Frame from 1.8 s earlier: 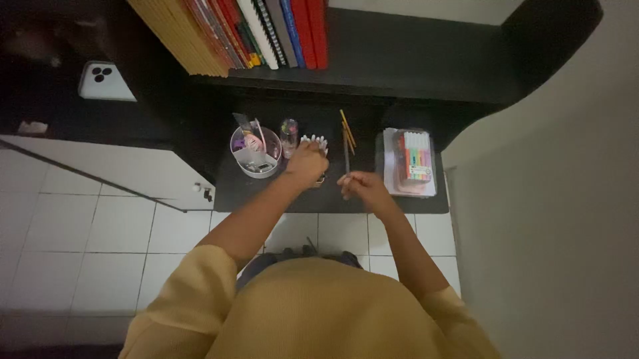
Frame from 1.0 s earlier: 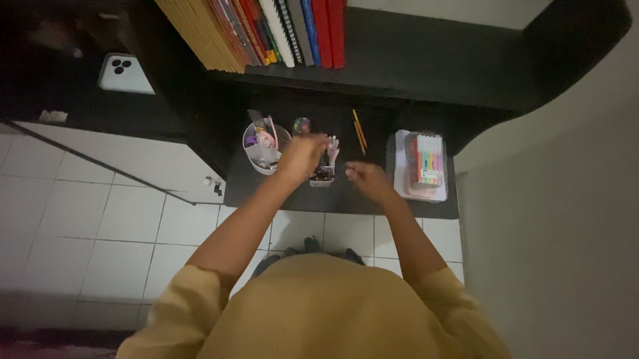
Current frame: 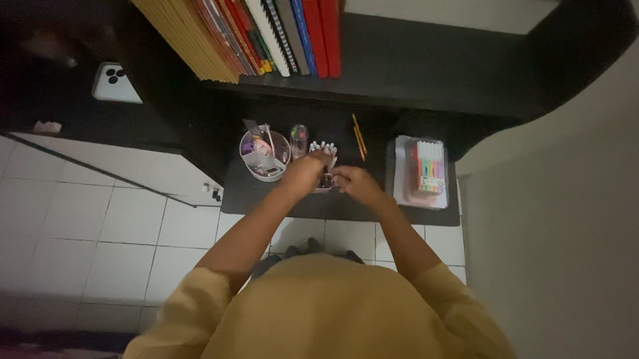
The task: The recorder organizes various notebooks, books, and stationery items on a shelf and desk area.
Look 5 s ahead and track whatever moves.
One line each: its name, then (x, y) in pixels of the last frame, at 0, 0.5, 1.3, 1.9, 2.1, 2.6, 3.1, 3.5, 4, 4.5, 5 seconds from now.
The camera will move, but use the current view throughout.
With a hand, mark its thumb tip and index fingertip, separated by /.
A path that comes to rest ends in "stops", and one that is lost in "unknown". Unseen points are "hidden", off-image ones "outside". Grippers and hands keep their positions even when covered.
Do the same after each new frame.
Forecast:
orange pencil: (359, 145) (359, 145) (349, 145) (325, 159) hidden hidden hidden hidden hidden hidden hidden
yellow pencil: (359, 134) (359, 134) (359, 134) (359, 134) (359, 134) (359, 134) (359, 134) (352, 134) (349, 146) (326, 167) hidden
left hand: (320, 167)/(332, 155) (333, 167)/(340, 155) (321, 151)/(325, 143) (321, 156)/(324, 151) (321, 163)/(322, 157) (324, 169)/(327, 160) (316, 175)/(322, 154) (314, 166)/(317, 159) (320, 152)/(321, 139) (329, 159)/(327, 156) (323, 161)/(326, 152)
right hand: (335, 179)/(331, 173) (361, 163)/(361, 163) (357, 165)/(356, 162) (346, 173)/(343, 171) (343, 177)/(341, 174) (344, 176)/(340, 173) (363, 155)/(360, 153) (353, 152)/(360, 153) (347, 166)/(352, 165) (334, 174)/(334, 163) (337, 184)/(337, 176)

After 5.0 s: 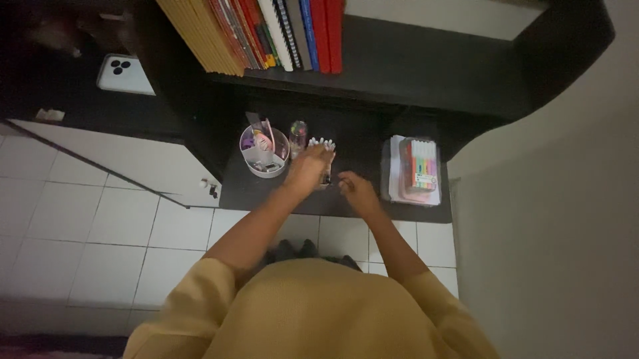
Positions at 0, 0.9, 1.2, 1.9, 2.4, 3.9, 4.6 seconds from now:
left hand: (329, 160)/(332, 151) (317, 171)/(326, 163) (299, 183)/(302, 170) (301, 181)/(300, 163) (303, 181)/(303, 179) (305, 191)/(302, 188) (358, 191)/(354, 171)
right hand: (341, 184)/(340, 176) (336, 186)/(337, 175) (328, 188)/(329, 178) (328, 185)/(328, 179) (333, 189)/(332, 176) (330, 188)/(332, 184) (370, 175)/(383, 162)

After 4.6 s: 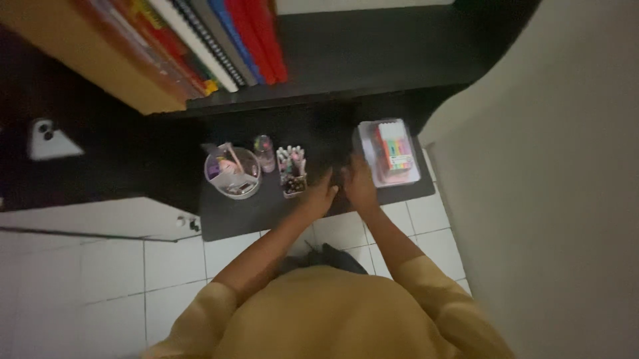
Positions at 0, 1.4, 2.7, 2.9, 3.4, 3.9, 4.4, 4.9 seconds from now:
pack of colored markers: (396, 146) (339, 150) (351, 147) stops
pink pencil case: (391, 156) (339, 157) (354, 157) stops
small oil pastel case: (388, 148) (330, 153) (340, 153) stops
stack of white paper: (384, 154) (384, 154) (384, 156) (384, 158) (388, 159) (364, 154) (375, 164) (362, 157)
large clear oil pastel case with handle: (383, 156) (383, 156) (383, 156) (383, 156) (383, 156) (387, 157) (391, 158) (421, 148)
left hand: (336, 187)/(328, 168) (329, 157)/(316, 141) (373, 165)/(364, 165) (378, 167)/(363, 162) (374, 168)/(359, 152) (354, 162)/(346, 164) (360, 171)/(352, 171) (346, 165)/(340, 164)
right hand: (344, 169)/(353, 153) (328, 177)/(339, 150) (406, 164)/(411, 152) (405, 165)/(408, 160) (404, 165)/(402, 162) (407, 156)/(409, 158) (405, 166)/(402, 164) (442, 154)/(451, 144)

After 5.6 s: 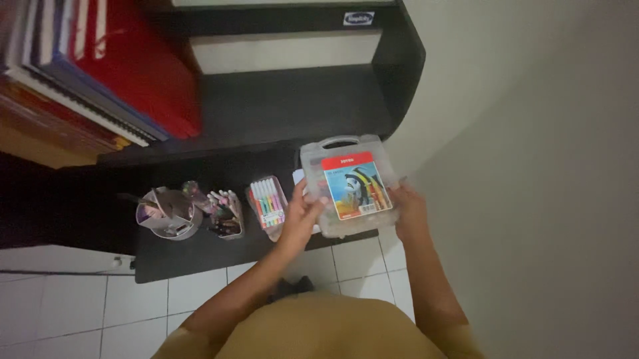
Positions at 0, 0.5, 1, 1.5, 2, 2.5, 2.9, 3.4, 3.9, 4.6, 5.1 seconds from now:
stack of white paper: (303, 189) (303, 189) (303, 189) (303, 189) (303, 189) (303, 189) (303, 189) (319, 202) (318, 204) (318, 198) (314, 180)
large clear oil pastel case with handle: (350, 185) (338, 141) (332, 93) (299, 94) (242, 100) (239, 101) (230, 108) stops
left hand: (323, 200)/(311, 178) (309, 154)/(297, 134) (308, 100)/(304, 92) (266, 105)/(258, 95) (231, 131)/(212, 112) (241, 141)/(225, 117) (297, 177)/(302, 162) (316, 215)/(297, 206) (311, 219)/(291, 212) (308, 221)/(297, 218) (298, 199)/(302, 191)
right hand: (395, 191)/(390, 187) (392, 158)/(390, 145) (359, 138)/(376, 115) (329, 134)/(336, 109) (276, 139)/(272, 116) (274, 140)/(269, 116) (307, 148)/(313, 135) (345, 216)/(347, 218) (340, 217)/(338, 212) (336, 208)/(340, 206) (346, 196)/(343, 184)

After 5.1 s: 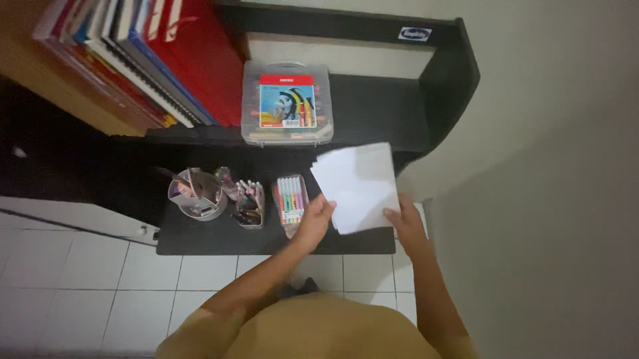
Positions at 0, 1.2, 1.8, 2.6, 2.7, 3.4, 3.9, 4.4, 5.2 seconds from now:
pack of colored markers: (292, 200) (292, 200) (292, 200) (298, 197) (300, 198) (333, 203) stops
pink pencil case: (294, 209) (294, 209) (294, 209) (294, 209) (294, 209) (293, 206) (296, 208) (313, 204) (282, 90)
small oil pastel case: (287, 202) (287, 202) (288, 201) (289, 199) (290, 200) (326, 204) stops
stack of white paper: (357, 187) (289, 94) (284, 95) stops
left hand: (335, 203)/(340, 195) (274, 110)/(263, 83) (291, 167)/(296, 148) (291, 216)/(296, 210) (296, 214)/(300, 213) (294, 220)/(288, 205) (295, 219)/(293, 217) (303, 219)/(301, 206) (273, 94)/(270, 85)
right hand: (386, 210)/(384, 196) (320, 111)/(328, 98) (306, 161)/(308, 147) (299, 217)/(307, 200) (294, 218)/(308, 198) (325, 224)/(346, 203) (312, 216)/(317, 204) (327, 220)/(330, 210) (307, 106)/(310, 90)

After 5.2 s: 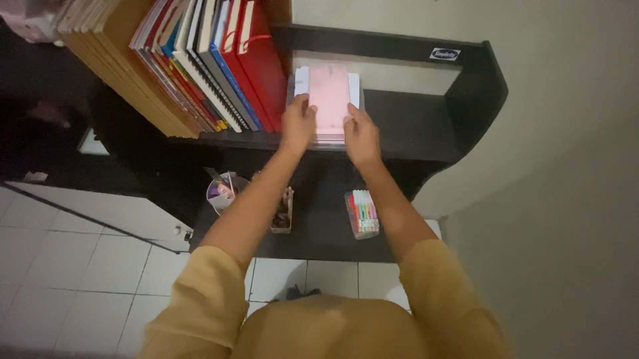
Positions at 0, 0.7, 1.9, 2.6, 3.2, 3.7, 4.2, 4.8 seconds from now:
small oil pastel case: (359, 214) (359, 214) (351, 218) (334, 217) (358, 123) (332, 86) (331, 87) (329, 81)
left hand: (314, 107)/(311, 98) (355, 176)/(360, 166) (346, 220)/(342, 224) (319, 228)/(322, 228) (338, 144)/(336, 131) (313, 96)/(308, 83) (315, 95)/(307, 83) (373, 183)/(384, 160)
right hand: (347, 118)/(350, 104) (379, 148)/(381, 139) (352, 227)/(372, 201) (356, 212)/(364, 204) (373, 141)/(384, 117) (345, 99)/(350, 85) (346, 97)/(352, 85) (375, 170)/(385, 151)

